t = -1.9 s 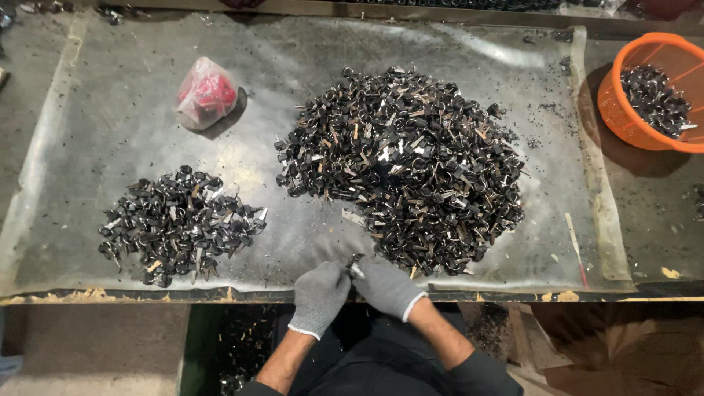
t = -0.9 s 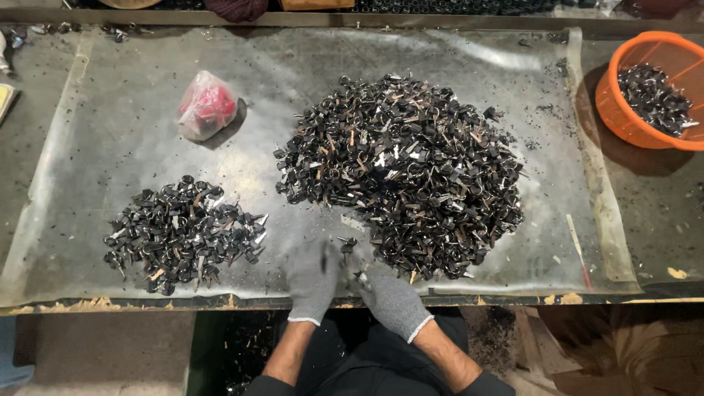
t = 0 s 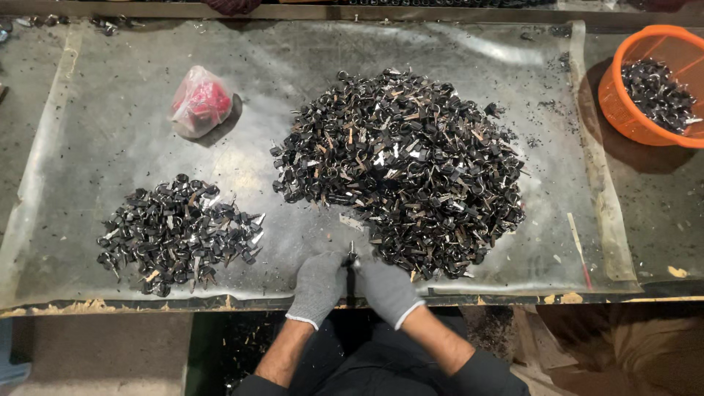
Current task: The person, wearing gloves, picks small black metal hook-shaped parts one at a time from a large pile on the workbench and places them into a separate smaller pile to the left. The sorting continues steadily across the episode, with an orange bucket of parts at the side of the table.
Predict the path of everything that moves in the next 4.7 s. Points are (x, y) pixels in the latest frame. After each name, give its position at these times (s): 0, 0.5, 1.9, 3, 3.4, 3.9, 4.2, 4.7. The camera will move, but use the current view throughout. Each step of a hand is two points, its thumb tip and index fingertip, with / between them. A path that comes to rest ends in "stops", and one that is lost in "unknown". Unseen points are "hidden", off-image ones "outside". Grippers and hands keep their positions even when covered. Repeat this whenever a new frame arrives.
left hand: (343, 269)/(346, 261) (344, 273)/(348, 265) (348, 279)/(344, 279) (345, 267)/(346, 258) (347, 268)/(344, 262) stops
right hand: (358, 275)/(366, 267) (367, 268)/(370, 257) (366, 282)/(371, 250) (358, 276)/(366, 265) (366, 271)/(369, 267) stops

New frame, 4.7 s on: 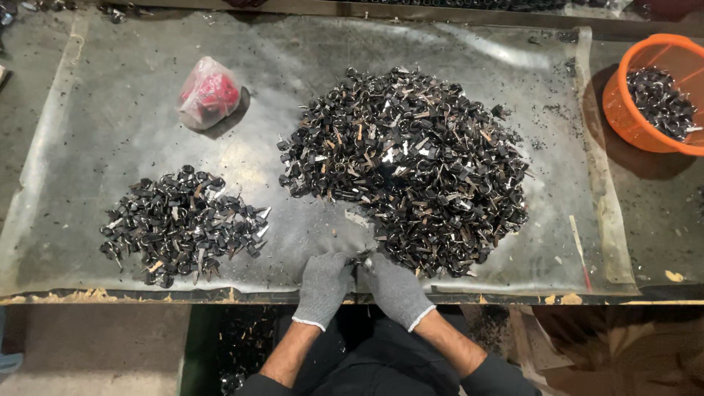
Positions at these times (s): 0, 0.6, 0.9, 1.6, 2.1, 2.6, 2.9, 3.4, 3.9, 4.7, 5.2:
black-headed metal key: (360, 256) (362, 254) (360, 250) (354, 246) (352, 257) (359, 259) (299, 240) (260, 244) stops
black-headed metal key: hidden hidden hidden hidden hidden hidden hidden hidden (373, 251) (357, 252) (359, 242)
small metal trimming blade: (367, 264) (361, 264) (361, 263) (361, 253) (355, 269) (363, 266) (361, 270) hidden hidden (367, 259) (358, 252)
left hand: (345, 270)/(347, 262) (346, 271)/(350, 265) (347, 268)/(350, 261) (341, 267)/(341, 253) (348, 276)/(342, 276) (348, 272)/(342, 273) (342, 255)/(332, 250) (375, 247)/(377, 231) (364, 259)/(369, 246) (343, 266)/(349, 255) (342, 261)/(347, 254)
right hand: (369, 273)/(375, 264) (369, 269)/(374, 250) (363, 271)/(371, 250) (365, 265)/(367, 262) (360, 273)/(366, 258) (368, 270)/(371, 241) (361, 277)/(364, 251) (378, 291)/(377, 268) (374, 277)/(374, 271) (363, 271)/(367, 251) (363, 260)/(370, 256)

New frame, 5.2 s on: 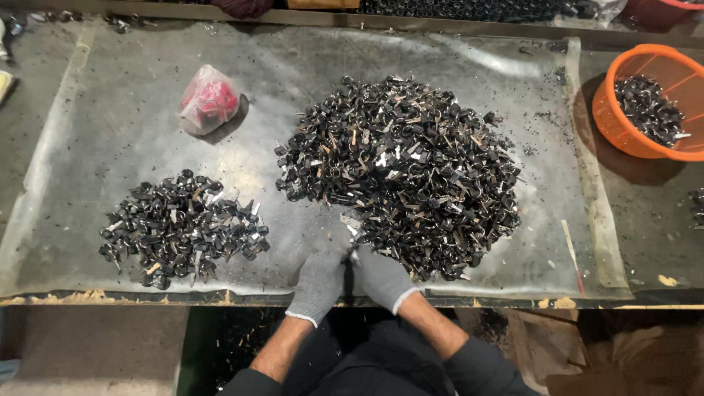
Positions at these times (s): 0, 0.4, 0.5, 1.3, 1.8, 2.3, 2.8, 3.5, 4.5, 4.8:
black-headed metal key: (355, 246) (350, 251) (355, 245) (357, 255) stops
small metal trimming blade: (354, 256) hidden hidden hidden (355, 263) (358, 267) (360, 267) (373, 270) (365, 265) (363, 264)
left hand: (338, 265)/(343, 258) (337, 264)/(344, 251) (337, 265)/(345, 249) (340, 274)/(336, 274) (340, 274)/(338, 277) (341, 275)/(339, 273) (339, 274)/(338, 272) (351, 267)/(348, 256) (343, 270)/(347, 261) (344, 272)/(344, 266)
right hand: (358, 264)/(366, 260) (363, 271)/(366, 248) (359, 277)/(365, 246) (360, 280)/(367, 272) (353, 272)/(360, 264) (359, 275)/(370, 246) (357, 279)/(364, 267) (367, 280)/(380, 264) (361, 269)/(365, 265) (365, 276)/(373, 251)

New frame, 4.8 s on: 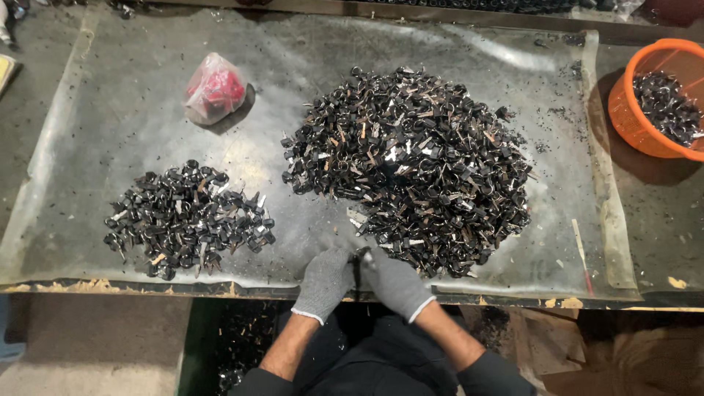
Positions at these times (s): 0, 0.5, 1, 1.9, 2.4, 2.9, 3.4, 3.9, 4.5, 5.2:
black-headed metal key: (362, 253) (362, 255) (359, 250) (349, 262) (353, 252) (270, 223) stops
left hand: (348, 266)/(349, 261) (348, 265)/(351, 258) (346, 267)/(347, 250) (349, 270)/(344, 272) (346, 266)/(342, 266) (369, 240)/(371, 230) (348, 265)/(344, 252) (346, 263)/(347, 258) (345, 263)/(349, 258) (344, 265)/(345, 245)
right hand: (370, 271)/(378, 246) (375, 266)/(377, 234) (366, 269)/(365, 254) (368, 277)/(367, 258) (358, 274)/(370, 236) (369, 278)/(368, 259) (362, 275)/(368, 260) (363, 274)/(371, 257) (368, 268)/(373, 253) (356, 262)/(358, 245)

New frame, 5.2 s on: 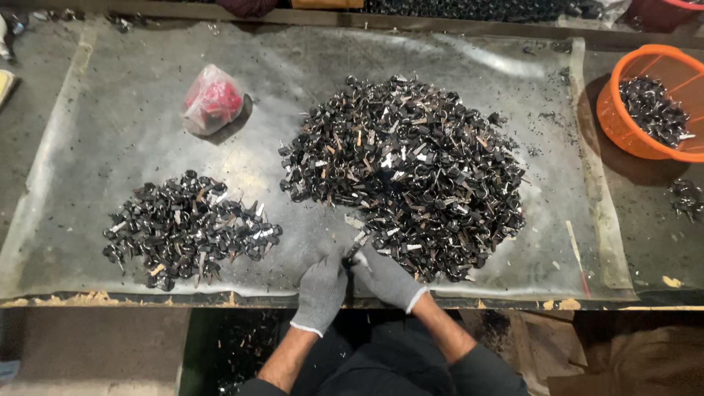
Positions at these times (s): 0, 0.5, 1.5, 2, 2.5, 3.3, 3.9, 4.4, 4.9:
black-headed metal key: (356, 246) (357, 264) (355, 268) (351, 259) (355, 259) (360, 252) stops
small metal trimming blade: (360, 259) (361, 274) (360, 282) (355, 261) (357, 266) hidden hidden (364, 270) (364, 262)
left hand: (343, 271)/(344, 251) (349, 276)/(344, 276) (347, 273)/(352, 258) (341, 269)/(348, 253) (347, 269)/(343, 261) (351, 270)/(351, 265) (349, 272)/(347, 264) (345, 273)/(346, 258) (348, 274)/(349, 267)
right hand: (355, 269)/(356, 251) (365, 280)/(365, 265) (362, 293)/(373, 251) (349, 271)/(362, 259) (361, 276)/(369, 270) (370, 269)/(369, 249) (370, 276)/(376, 262) (365, 281)/(373, 257) (365, 273)/(372, 265)

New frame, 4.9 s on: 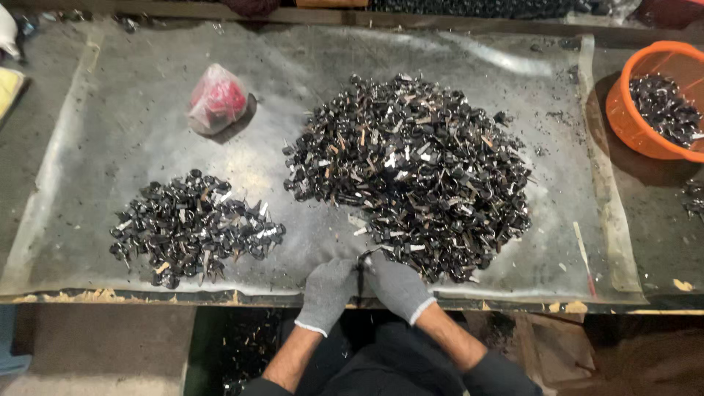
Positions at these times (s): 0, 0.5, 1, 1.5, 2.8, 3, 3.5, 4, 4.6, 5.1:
black-headed metal key: hidden hidden hidden hidden (358, 232) (357, 238) (353, 254) (358, 253) (359, 257) (357, 249)
small metal trimming blade: (367, 262) (365, 269) (359, 269) (360, 276) (367, 275) (364, 271) (359, 262) (360, 265) stops
left hand: (351, 274)/(353, 266) (351, 275)/(354, 266) (345, 275)/(349, 257) (351, 279)/(348, 279) (354, 240)/(347, 226) (364, 268)/(364, 256) (344, 270)/(345, 257) (346, 268)/(347, 257) stops
right hand: (368, 273)/(376, 265) (373, 276)/(374, 246) (358, 285)/(365, 260) (371, 281)/(374, 276) (369, 288)/(373, 256) (372, 305)/(370, 275) (353, 274)/(361, 261) (370, 272)/(372, 250) (358, 273)/(367, 263) (368, 272)/(373, 236)

